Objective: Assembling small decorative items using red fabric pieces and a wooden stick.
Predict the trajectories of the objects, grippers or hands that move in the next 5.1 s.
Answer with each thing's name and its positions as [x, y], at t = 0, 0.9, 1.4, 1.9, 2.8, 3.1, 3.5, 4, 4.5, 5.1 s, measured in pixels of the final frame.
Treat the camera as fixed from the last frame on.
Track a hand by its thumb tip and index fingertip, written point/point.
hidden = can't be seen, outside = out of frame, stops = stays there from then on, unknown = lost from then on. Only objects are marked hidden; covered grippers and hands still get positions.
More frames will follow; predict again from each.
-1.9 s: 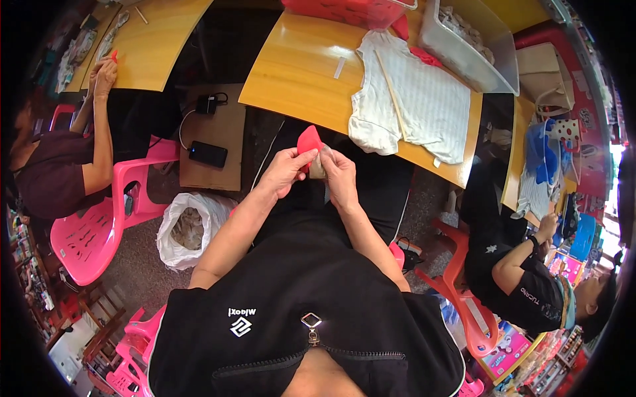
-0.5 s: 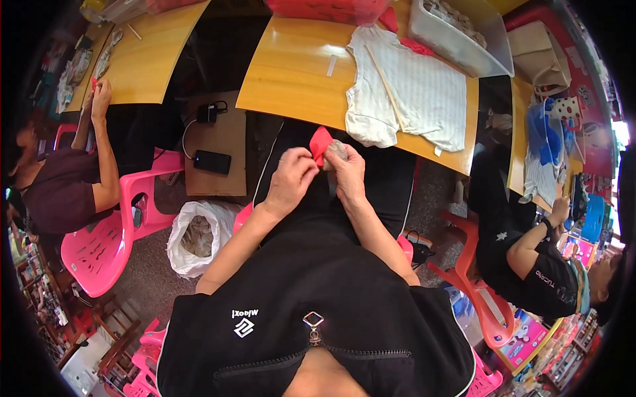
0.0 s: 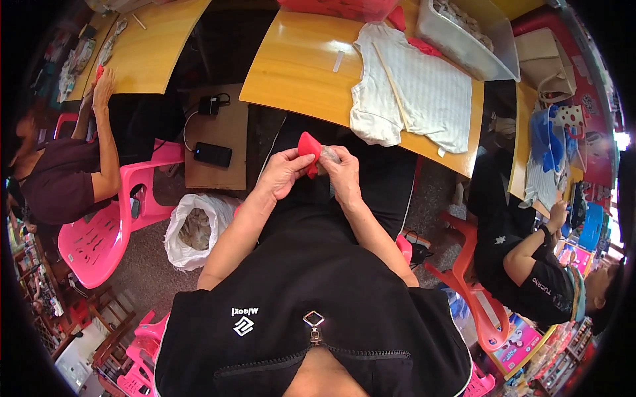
red fabric pouch: [309, 150] [311, 151] [314, 152] [306, 155] [316, 157] [319, 153] [319, 165] [319, 165] [318, 160] [314, 152]
small beige filling sachet: [328, 156] [325, 156] [321, 174] [313, 167] [335, 162] [338, 158] [337, 159] [342, 154] [348, 153] [332, 156]
left hand: [310, 154]/[314, 150] [312, 153]/[320, 154] [313, 155]/[323, 158] [301, 152]/[312, 153] [306, 141]/[326, 170] [314, 151]/[316, 143] [315, 140]/[324, 142] [316, 141]/[321, 138] [311, 137]/[320, 132] [323, 142]/[327, 138]
right hand: [320, 154]/[320, 154] [321, 154]/[317, 156] [323, 154]/[324, 155] [338, 176]/[334, 140] [332, 163]/[332, 154] [334, 160]/[334, 152] [326, 165]/[331, 151] [336, 151]/[340, 144] [337, 153]/[339, 147] [324, 157]/[326, 149]

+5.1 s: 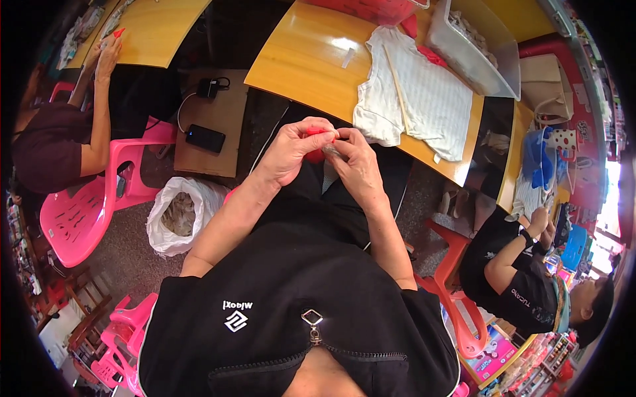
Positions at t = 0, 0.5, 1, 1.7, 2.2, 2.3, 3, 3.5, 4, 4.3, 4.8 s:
red fabric pouch: [315, 144] [314, 143] [316, 137] [321, 129] [317, 140] [320, 143] [312, 142] [316, 139] [310, 144] stops
left hand: [326, 134]/[331, 131] [323, 130]/[329, 129] [312, 126]/[319, 121] [323, 132]/[330, 127] [317, 135]/[325, 133] [320, 139]/[328, 136] [311, 134]/[318, 132] [315, 136]/[323, 138] [307, 134]/[321, 134] [306, 135]/[322, 134] [309, 139]/[312, 134]
right hand: [325, 149]/[327, 143] [323, 147]/[321, 142] [335, 133]/[330, 133] [329, 135]/[325, 133] [325, 142]/[327, 143] [326, 142]/[329, 144] [324, 140]/[329, 136] [324, 141]/[325, 140] [321, 146]/[323, 141] stops

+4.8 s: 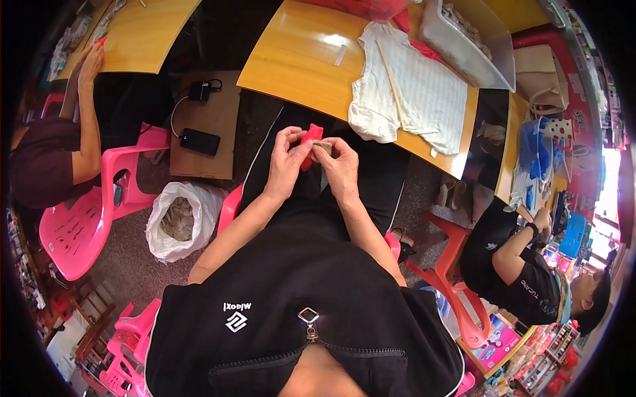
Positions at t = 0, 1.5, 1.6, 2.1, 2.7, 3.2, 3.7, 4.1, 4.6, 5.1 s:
red fabric pouch: [310, 145] [312, 146] [308, 144] [307, 144] [309, 142] [301, 133] [309, 128] [306, 127] [306, 133] [302, 134]
small beige filling sachet: [322, 149] [325, 143] [323, 141] [318, 140] [323, 140] [321, 138] [320, 136] [318, 134] [313, 132] hidden
left hand: [305, 139]/[309, 134] [314, 136]/[320, 132] [307, 132]/[314, 128] [304, 134]/[315, 132] [310, 133]/[314, 128] [298, 125]/[316, 127] [302, 128]/[315, 126] [310, 134]/[311, 122] [302, 133]/[306, 127] [300, 133]/[306, 125]
right hand: [316, 146]/[318, 144] [323, 143]/[325, 138] [323, 144]/[324, 136] [320, 144]/[323, 138] [324, 142]/[330, 139] [307, 150]/[308, 136] [305, 147]/[314, 129] [317, 140]/[327, 124] [316, 142]/[328, 118] [312, 151]/[309, 133]

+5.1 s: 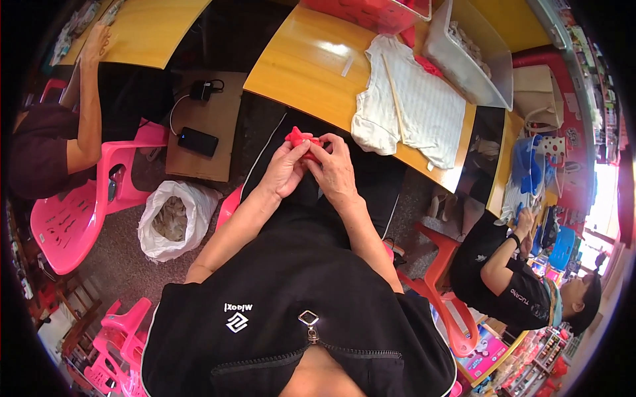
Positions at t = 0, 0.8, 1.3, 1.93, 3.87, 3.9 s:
red fabric pouch: [304, 143] [341, 73] [331, 71] [317, 140] [304, 100] [307, 102]
left hand: [303, 141]/[308, 135] [296, 144]/[307, 142] [295, 129]/[301, 124] [308, 122]/[316, 122] [305, 109]/[303, 91] [305, 110]/[306, 94]
right hand: [312, 160]/[312, 142] [356, 87]/[350, 78] [349, 90]/[347, 79] [332, 153]/[335, 145] [319, 108]/[321, 96] [314, 118]/[317, 105]

